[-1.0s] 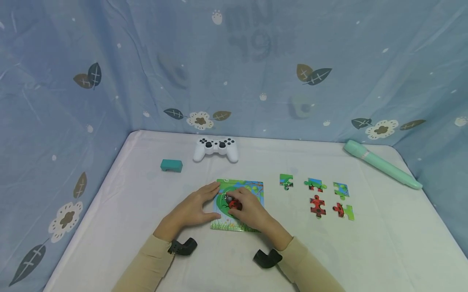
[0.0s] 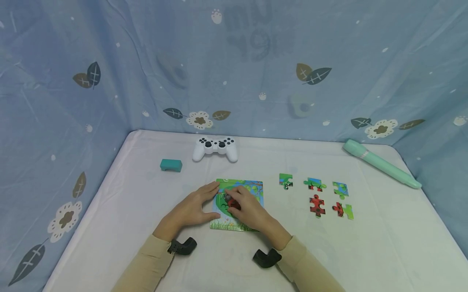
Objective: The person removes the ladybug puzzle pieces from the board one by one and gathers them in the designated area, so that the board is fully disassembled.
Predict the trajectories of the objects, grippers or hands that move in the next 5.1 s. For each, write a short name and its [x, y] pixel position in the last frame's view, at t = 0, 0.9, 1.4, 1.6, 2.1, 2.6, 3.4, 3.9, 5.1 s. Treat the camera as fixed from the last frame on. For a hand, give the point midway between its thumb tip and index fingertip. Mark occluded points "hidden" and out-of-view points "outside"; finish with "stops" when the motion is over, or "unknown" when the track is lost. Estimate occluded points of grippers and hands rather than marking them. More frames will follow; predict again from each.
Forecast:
green puzzle piece with ladybug face: [227, 200] [267, 194] [287, 200] stops
light green corner puzzle piece: hidden [252, 220] [252, 220] [252, 220] [252, 220] [252, 220] [252, 220] [252, 219] [282, 212]
right hand: [227, 201] [271, 196] [292, 203] [292, 203] [291, 202] [272, 210] [252, 217] [253, 218] [284, 213]

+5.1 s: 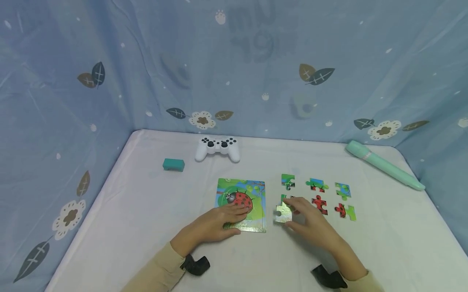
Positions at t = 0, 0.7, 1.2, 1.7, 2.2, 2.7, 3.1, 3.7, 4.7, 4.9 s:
light green corner puzzle piece: [284, 213] [342, 230] [350, 235] stops
left hand: [245, 225] [245, 225] [246, 225] [245, 225] [245, 225] [234, 221] [232, 221] unknown
right hand: [286, 214] [343, 230] [353, 236] [352, 236] [340, 223] [269, 220] [241, 216] stops

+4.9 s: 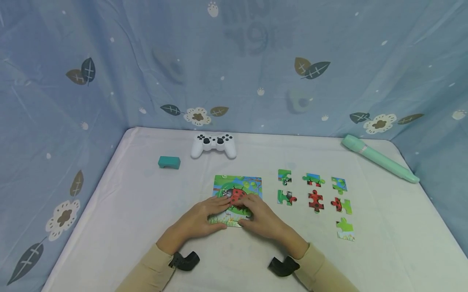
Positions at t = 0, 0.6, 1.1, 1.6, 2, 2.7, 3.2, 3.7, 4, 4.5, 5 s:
green edge puzzle piece with ladybug legs: [236, 216] [246, 208] [279, 206] [314, 216] [320, 225] stops
right hand: [237, 214] [246, 207] [281, 209] [315, 218] [320, 227] [319, 228] [319, 222] [288, 216] [255, 214] [225, 211] [224, 212]

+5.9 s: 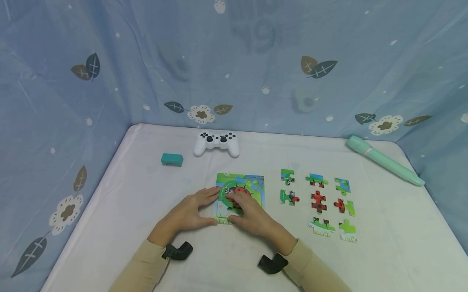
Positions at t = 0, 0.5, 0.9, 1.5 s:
green and pale blue corner puzzle piece: [225, 212] [235, 206] [273, 209] [288, 219]
right hand: [227, 208] [239, 205] [276, 208] [291, 220]

